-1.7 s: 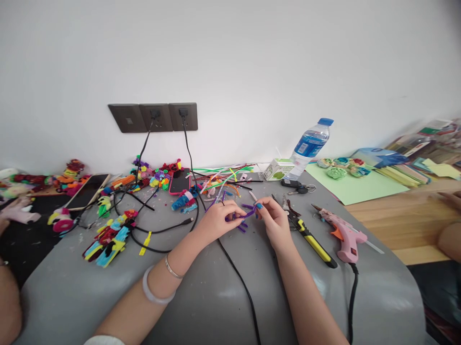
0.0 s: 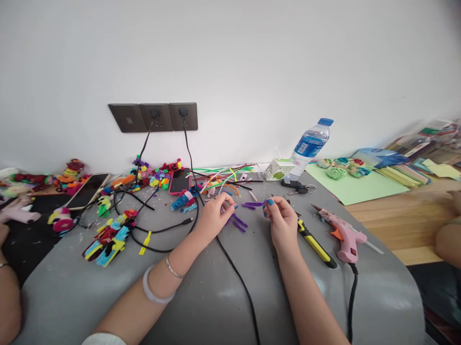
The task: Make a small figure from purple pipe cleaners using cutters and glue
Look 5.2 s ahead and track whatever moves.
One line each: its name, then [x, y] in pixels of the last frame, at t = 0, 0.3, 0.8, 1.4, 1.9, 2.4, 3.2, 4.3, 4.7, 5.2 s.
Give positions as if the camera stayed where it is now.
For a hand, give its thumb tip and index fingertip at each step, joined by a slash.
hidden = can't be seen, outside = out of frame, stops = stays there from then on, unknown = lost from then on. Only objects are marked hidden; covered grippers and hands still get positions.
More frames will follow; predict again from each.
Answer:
folded purple pipe cleaner: [257, 204] [255, 206] [245, 212] [246, 213] [247, 216] [247, 218] [246, 214] [243, 214] stops
left hand: [232, 207]/[232, 208] [235, 208]/[235, 208] [241, 214]/[244, 213] [243, 215]/[247, 215] [243, 217]/[247, 218] [243, 218]/[248, 220] [244, 217]/[244, 216] [241, 214]/[241, 215] [242, 214]/[245, 213] [242, 212]/[241, 212]
right hand: [269, 200]/[266, 204] [265, 201]/[262, 205] [257, 204]/[256, 209] [258, 204]/[256, 209] [254, 206]/[252, 210] [251, 207]/[247, 210] [248, 209]/[244, 212] [247, 211]/[244, 216] [245, 213]/[245, 219] [259, 205]/[250, 206]

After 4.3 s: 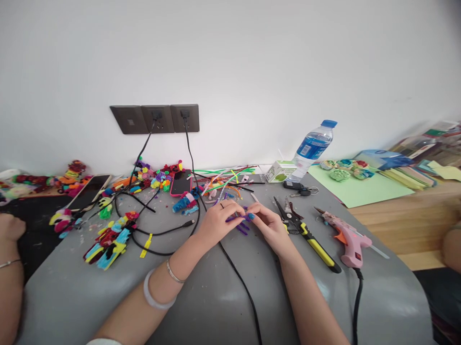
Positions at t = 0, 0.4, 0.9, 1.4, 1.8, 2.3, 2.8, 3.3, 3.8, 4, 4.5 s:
left hand: [243, 217]/[243, 218] [245, 217]/[247, 216] [244, 215]/[243, 215] [243, 214]/[242, 214] [244, 215]/[242, 215] [243, 213]/[242, 213] [244, 214]/[242, 214] [243, 214]/[241, 216] [243, 215]/[242, 217] [243, 214]/[242, 213] [245, 212]/[242, 206]
right hand: [249, 214]/[247, 219] [248, 216]/[247, 222] [261, 208]/[252, 209] [251, 216]/[250, 213] [251, 216]/[250, 215] [252, 215]/[250, 211] [250, 215]/[250, 215] [250, 215]/[251, 217] [250, 215]/[252, 217] [251, 214]/[252, 215] [247, 216]/[251, 217]

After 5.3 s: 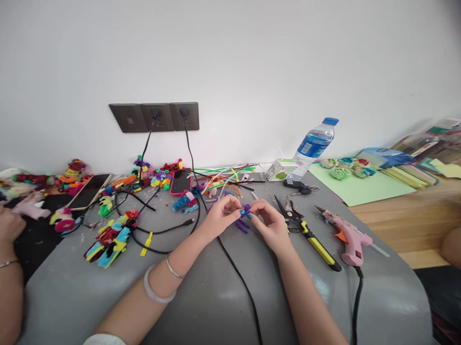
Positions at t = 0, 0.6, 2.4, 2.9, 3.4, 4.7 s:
pink hot glue gun: [349, 235] [349, 235] [350, 235] [375, 228] hidden [288, 222]
right hand: [249, 213]/[249, 213] [252, 212]/[252, 212] [354, 245]/[373, 257] [367, 241]/[367, 249] unknown

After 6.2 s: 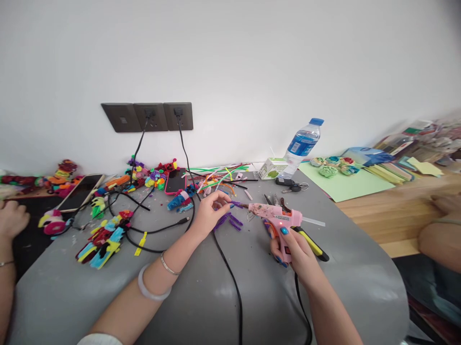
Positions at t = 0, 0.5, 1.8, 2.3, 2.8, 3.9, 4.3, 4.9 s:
folded purple pipe cleaner: [236, 203] [238, 203] [236, 201] [237, 201] [234, 203] [235, 199] [229, 195] [239, 206]
pink hot glue gun: [278, 218] [317, 217] hidden [337, 225] stops
yellow and black cutter pliers: [291, 226] [291, 226] [291, 226] [291, 226] [288, 220] [276, 221] [267, 218] [262, 220]
left hand: [230, 205]/[229, 203] [231, 204]/[229, 202] [229, 204]/[228, 202] [230, 205]/[228, 203] [229, 206]/[229, 204] [231, 203]/[226, 200] [227, 195]/[223, 194] [236, 206]/[231, 205]
right hand: [280, 226]/[275, 244] [322, 226]/[302, 236] unknown

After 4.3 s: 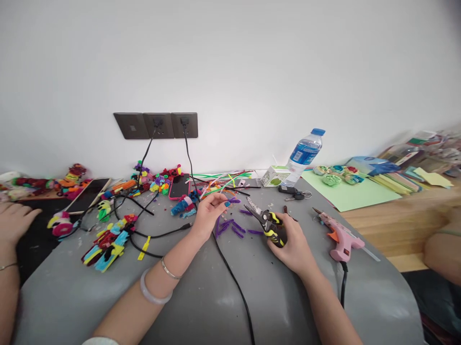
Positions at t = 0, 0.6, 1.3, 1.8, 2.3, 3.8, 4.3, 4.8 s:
folded purple pipe cleaner: [233, 201] [242, 213] [245, 220] [246, 221] [247, 223] [246, 222] [253, 215] [276, 191]
yellow and black cutter pliers: [270, 225] [268, 230] [269, 232] [268, 232] [269, 233] [269, 233] [275, 232] [286, 223]
left hand: [231, 202]/[226, 201] [239, 213]/[234, 211] [243, 218]/[239, 218] [242, 218]/[237, 218] [242, 218]/[238, 218] [241, 219]/[236, 217] [227, 200]/[237, 209] [241, 222]/[245, 231]
right hand: [271, 237]/[269, 218] [269, 239]/[267, 221] [269, 241]/[268, 224] [269, 240]/[270, 225] [270, 239]/[271, 225] [271, 238]/[271, 225] [274, 237]/[275, 225] [277, 229]/[280, 219]

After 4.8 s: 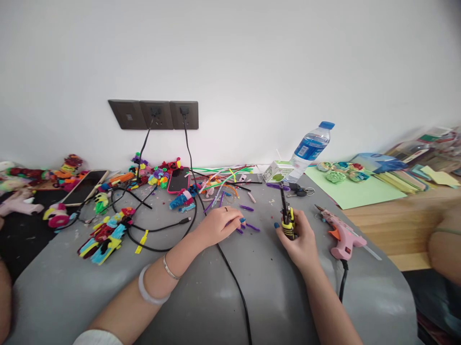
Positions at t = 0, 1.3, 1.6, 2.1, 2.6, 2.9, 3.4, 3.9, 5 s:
folded purple pipe cleaner: [278, 187] [303, 190] [296, 190] [285, 193] [278, 193] [271, 193] [266, 197] [271, 210] [247, 211]
yellow and black cutter pliers: [287, 219] [298, 221] [295, 222] [290, 223] [287, 223] [283, 221] [281, 223] [281, 230] [270, 232]
left hand: [241, 218]/[245, 227] [200, 183]/[194, 190] [231, 209]/[234, 209] [227, 207]/[235, 203] [224, 211]/[238, 201] [226, 213]/[240, 205] [229, 212]/[239, 209] [230, 213]/[239, 214] [238, 221]/[232, 230]
right hand: [277, 225]/[281, 215] [283, 225]/[290, 218] [281, 226]/[287, 218] [279, 228]/[284, 219] [277, 228]/[282, 218] [276, 229]/[279, 218] [276, 232]/[277, 220] [274, 239]/[273, 227] [267, 238]/[266, 227]

